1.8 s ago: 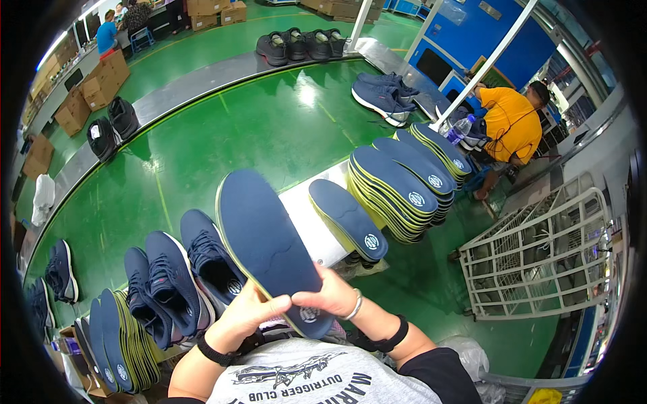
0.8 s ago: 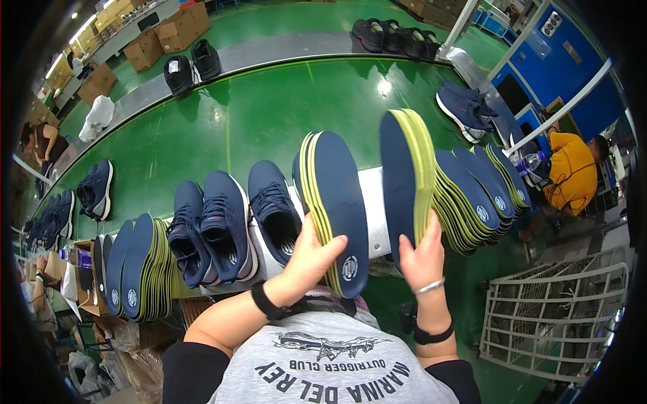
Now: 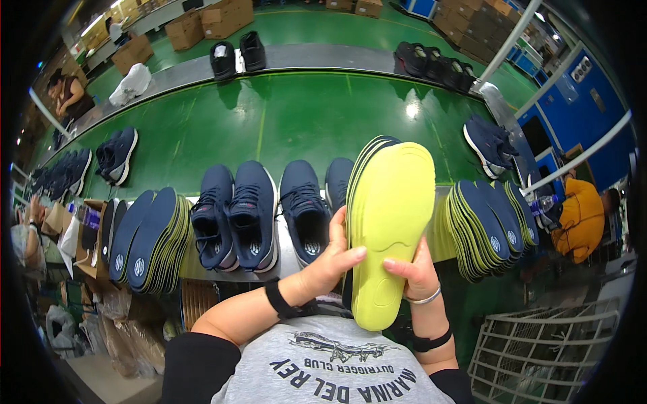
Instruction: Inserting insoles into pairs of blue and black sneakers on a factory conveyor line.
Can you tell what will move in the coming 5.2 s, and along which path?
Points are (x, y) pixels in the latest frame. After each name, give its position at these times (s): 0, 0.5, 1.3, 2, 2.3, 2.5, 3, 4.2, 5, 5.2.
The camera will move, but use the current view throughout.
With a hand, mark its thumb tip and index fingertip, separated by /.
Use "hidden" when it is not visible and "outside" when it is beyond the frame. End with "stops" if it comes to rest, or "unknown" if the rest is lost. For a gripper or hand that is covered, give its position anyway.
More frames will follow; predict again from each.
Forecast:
stack of navy and lime insoles: (389, 230) (330, 209) (114, 259) (131, 257) (128, 262) (130, 263) (136, 257) (122, 274) (336, 377) (373, 399)
thin rubber band: hidden hidden hidden hidden hidden hidden hidden (318, 325) (391, 386) (411, 400)
left hand: (364, 249)/(350, 206) (306, 248)/(332, 222) (111, 256)/(131, 225) (116, 278)/(146, 257) (118, 282)/(139, 261) (118, 279)/(140, 260) (122, 271)/(146, 253) (119, 268)/(138, 246) (294, 384)/(331, 359) outside/(374, 379)
right hand: (388, 262)/(395, 217) (392, 291)/(394, 263) (310, 338)/(312, 342) (259, 264)/(261, 271) (250, 253)/(252, 259) (251, 249)/(254, 254) (247, 233)/(249, 235) (317, 322)/(312, 321) (369, 375)/(374, 362) (405, 398)/(410, 388)

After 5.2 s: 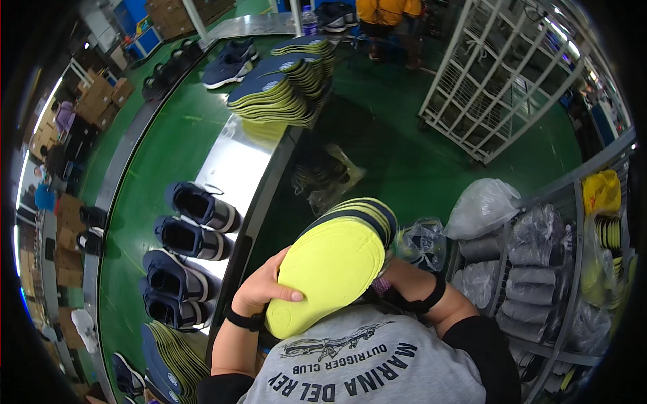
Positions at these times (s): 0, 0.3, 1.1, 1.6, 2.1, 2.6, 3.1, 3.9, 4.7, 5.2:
stack of navy and lime insoles: (329, 265) (387, 233) (433, 212) (450, 219) (477, 187) (547, 249) hidden hidden hidden hidden
thin rubber band: (390, 223) (434, 198) (474, 203) (478, 190) (481, 177) (535, 255) hidden hidden hidden hidden
left hand: (303, 299)/(313, 252) (369, 252)/(368, 202) (439, 210)/(441, 200) (456, 203)/(456, 213) (479, 174)/(480, 179) (519, 256)/(527, 239) (517, 325)/(521, 323) outside unknown
right hand: (354, 230)/(344, 220) (461, 201)/(457, 207) (471, 215)/(470, 217) (460, 207)/(456, 208) (465, 216)/(472, 221) (503, 291)/(524, 279) unknown

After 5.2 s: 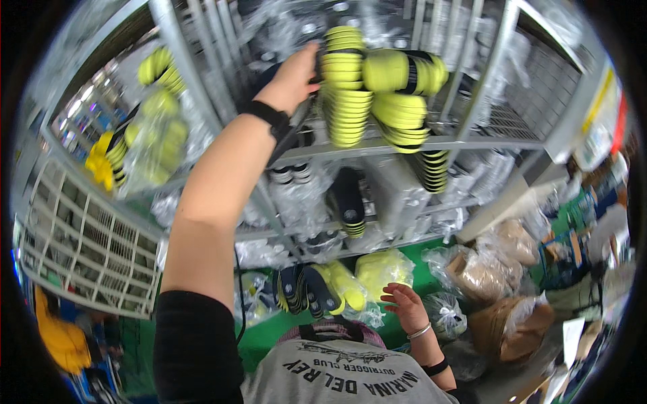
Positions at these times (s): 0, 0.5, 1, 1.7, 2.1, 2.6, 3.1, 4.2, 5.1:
left hand: (318, 42)/(317, 53) outside unknown
right hand: (397, 291)/(389, 286) (322, 300)/(319, 297) (267, 334)/(267, 334) (232, 401)/(232, 399) (215, 400)/(216, 398) (210, 389)/(211, 385) (207, 393)/(208, 389) outside/(201, 402) outside/(200, 402)

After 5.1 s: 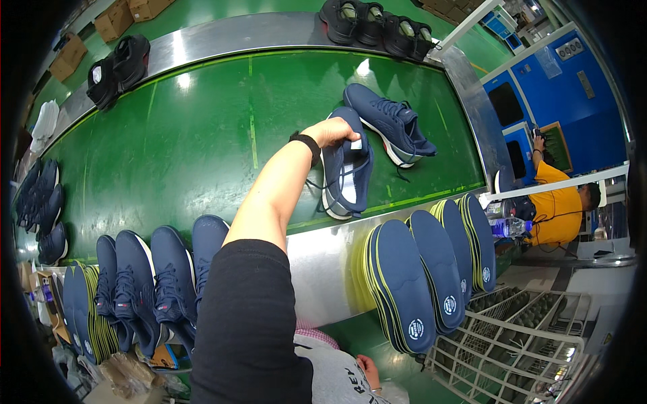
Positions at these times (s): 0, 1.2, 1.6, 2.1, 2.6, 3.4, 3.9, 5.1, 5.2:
navy sneaker with white sole: (346, 164) (337, 98) stops
left hand: (359, 136)/(349, 139) (497, 355)/(513, 333) outside outside outside unknown
right hand: (357, 359)/(358, 356) outside/(305, 401) outside outside unknown

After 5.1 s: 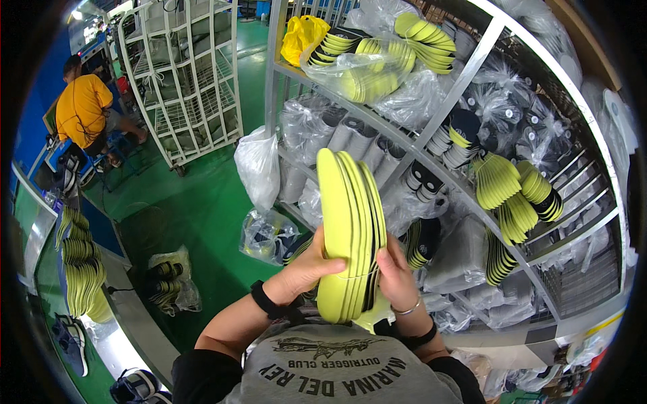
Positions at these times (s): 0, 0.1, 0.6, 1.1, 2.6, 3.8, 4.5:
stack of navy and lime insoles: (350, 237) (344, 245) (324, 240) (298, 241) (284, 256) (495, 147) hidden
pair of navy and lime insoles: hidden hidden hidden (339, 259) (391, 271) (445, 283) (207, 278)
thin rubber band: (356, 275) (343, 281) (329, 259) (305, 247) (283, 260) hidden hidden
left hand: (349, 265)/(341, 220) (331, 266)/(343, 230) (294, 234)/(335, 228) (277, 223)/(307, 227) (268, 272)/(283, 239) (487, 193)/(481, 167) (177, 329)/(171, 315)
right hand: (385, 249)/(375, 225) (384, 251)/(371, 233) (352, 282)/(351, 244) (366, 292)/(354, 259) (422, 304)/(393, 290) (460, 302)/(426, 292) (229, 311)/(220, 297)

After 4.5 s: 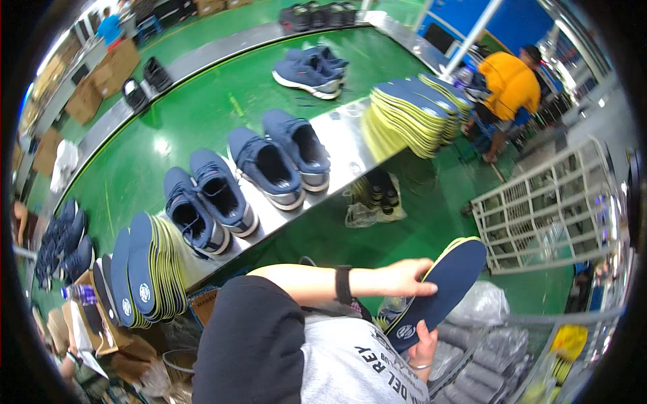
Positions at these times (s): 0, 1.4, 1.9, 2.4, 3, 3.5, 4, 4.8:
pair of navy and lime insoles: (437, 293) (364, 133) stops
pair of navy sneakers: (208, 200) (175, 151) (164, 136) stops
pair of navy sneakers: (280, 159) (290, 166) (279, 164) (244, 138) (219, 102) stops
navy sneaker with white sole: (305, 79) (305, 79) (305, 79) (305, 79) (302, 79) (302, 93) (286, 143) (288, 128)
navy sneaker with white sole: (318, 60) (318, 60) (318, 60) (318, 60) (314, 62) (316, 74) (321, 131) (324, 131)
left hand: (435, 292)/(437, 277) (169, 166)/(162, 170) (271, 167)/(249, 144) (243, 125)/(226, 104) (312, 76)/(315, 60) (310, 75)/(311, 74) (317, 161)/(323, 152) (276, 114)/(278, 108)
right hand: (420, 323)/(425, 309) (323, 164)/(327, 146) (319, 165)/(315, 156) (353, 156)/(362, 135) (362, 165)/(370, 147) (362, 164)/(369, 145) (368, 155)/(373, 134) (331, 155)/(335, 141)

